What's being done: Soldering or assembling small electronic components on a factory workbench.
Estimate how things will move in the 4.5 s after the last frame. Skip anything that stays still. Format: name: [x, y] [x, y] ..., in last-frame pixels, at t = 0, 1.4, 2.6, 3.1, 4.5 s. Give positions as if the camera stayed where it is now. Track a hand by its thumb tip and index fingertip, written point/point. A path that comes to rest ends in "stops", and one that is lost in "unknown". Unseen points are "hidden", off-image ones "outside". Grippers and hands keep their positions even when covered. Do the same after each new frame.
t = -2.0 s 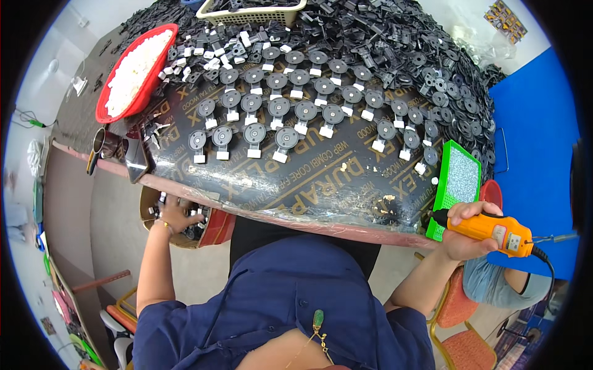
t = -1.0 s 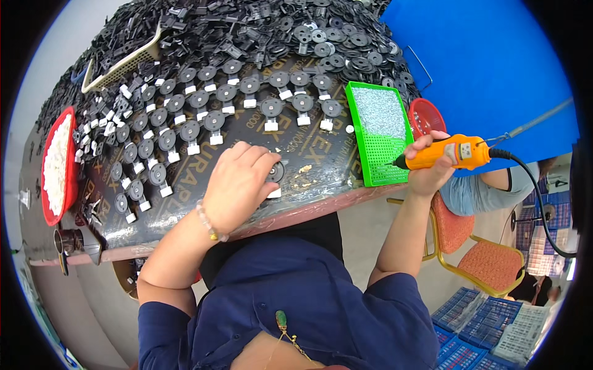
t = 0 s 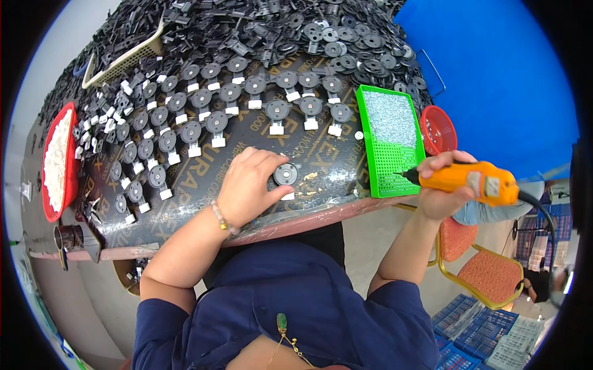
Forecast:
orange electric screwdriver: [466, 182] [453, 162] [373, 155] [365, 158] [451, 169]
black disc part with white tab: [285, 174] [292, 173] [298, 177] [300, 179] [294, 176]
right hand: [473, 201]/[456, 151] [460, 186]/[434, 135] [370, 196]/[329, 131] [361, 194]/[322, 137] [453, 181]/[437, 148]

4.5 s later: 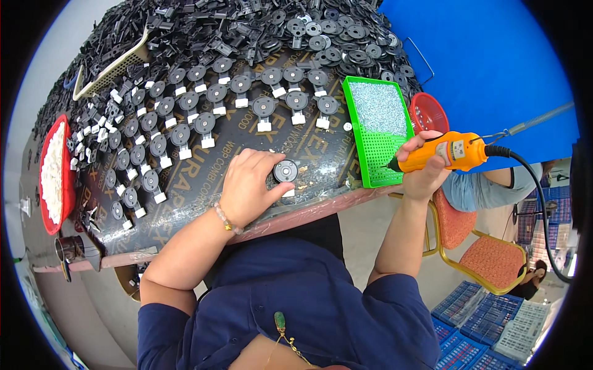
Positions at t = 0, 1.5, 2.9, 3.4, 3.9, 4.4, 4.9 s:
orange electric screwdriver: [442, 154] [365, 161] [355, 173] [344, 172] [444, 170] [452, 157] [464, 165]
black disc part with white tab: [285, 171] [285, 171] [285, 173] [285, 173] [296, 177] stops
black disc part with white tab: [204, 123] [204, 123] [204, 123] [204, 123] [233, 144] [266, 167] [270, 170]
left hand: [287, 186]/[281, 157] [289, 187]/[286, 160] [290, 186]/[287, 161] [290, 187]/[286, 161] [222, 131]/[220, 113] [269, 181]/[271, 158] [274, 182]/[269, 156]
right hand: [444, 165]/[426, 133] [373, 202]/[325, 139] [354, 215]/[312, 152] [335, 210]/[303, 153] [459, 204]/[426, 138] [454, 170]/[438, 134] [469, 185]/[447, 135]

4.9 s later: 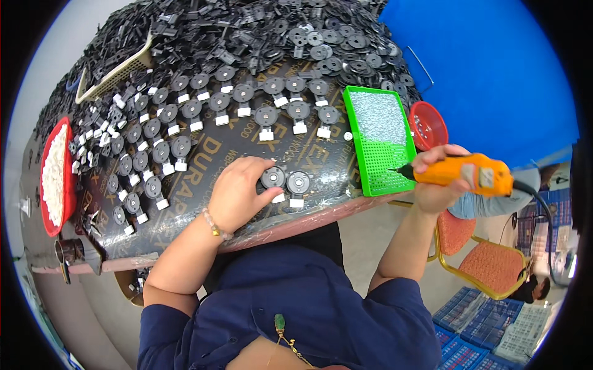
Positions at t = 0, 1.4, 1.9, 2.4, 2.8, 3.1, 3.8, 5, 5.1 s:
orange electric screwdriver: [461, 174] [443, 147] [449, 158] [457, 172] [390, 182] [378, 171] [335, 149] [450, 158] [449, 156]
left hand: [276, 191]/[271, 165] [282, 188]/[278, 162] [280, 190]/[277, 161] [281, 189]/[278, 159] [285, 192]/[286, 175] [279, 189]/[277, 180] [283, 191]/[276, 167] stops
right hand: [467, 193]/[445, 144] [439, 160]/[425, 127] [450, 162]/[436, 138] [465, 186]/[445, 144] [411, 231]/[355, 156] [405, 226]/[344, 148] [333, 181]/[296, 135] [450, 164]/[438, 137] [450, 163]/[438, 137]

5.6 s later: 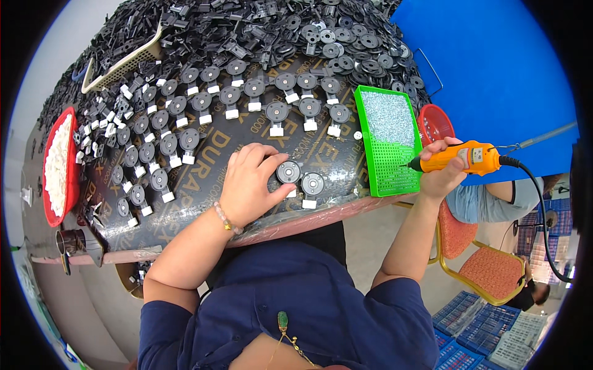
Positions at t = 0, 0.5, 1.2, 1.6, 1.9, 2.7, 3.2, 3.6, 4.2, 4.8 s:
orange electric screwdriver: [459, 159] [470, 177] [371, 166] [369, 166] [382, 177] [351, 166] [450, 189] [466, 171] [455, 171] [478, 191]
black disc part with white tab: [288, 172] [288, 173] [288, 173] [288, 173] [288, 171] [288, 174] [280, 191] stops
black disc part with white tab: [277, 112] [277, 112] [277, 112] [277, 112] [277, 112] [277, 112] [277, 112] [273, 128] [267, 159] [266, 159]
left hand: [287, 187]/[285, 158] [289, 189]/[286, 157] [290, 188]/[288, 159] [290, 188]/[288, 160] [289, 187]/[293, 175] [290, 188]/[294, 161] [290, 199]/[285, 162] [293, 161]/[285, 116] [275, 180]/[269, 139] [266, 172]/[263, 145]
right hand: [462, 163]/[449, 139] [476, 193]/[459, 147] [378, 204]/[329, 146] [385, 206]/[334, 144] [401, 221]/[349, 150] [340, 206]/[307, 153] [466, 234]/[425, 160] [476, 196]/[453, 143] [463, 192]/[442, 148] [489, 227]/[473, 156]

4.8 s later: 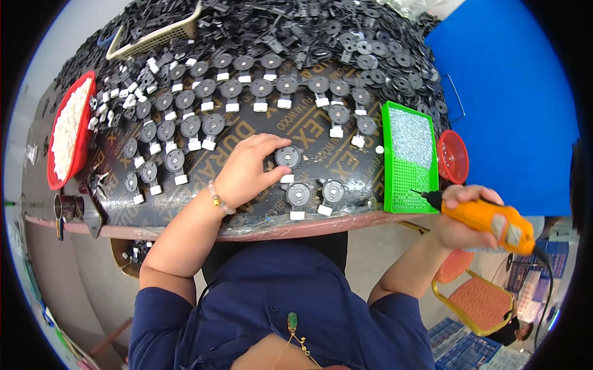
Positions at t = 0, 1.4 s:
orange electric screwdriver: [486, 220] [464, 166]
right hand: [491, 255]/[487, 186] [481, 196]/[449, 137]

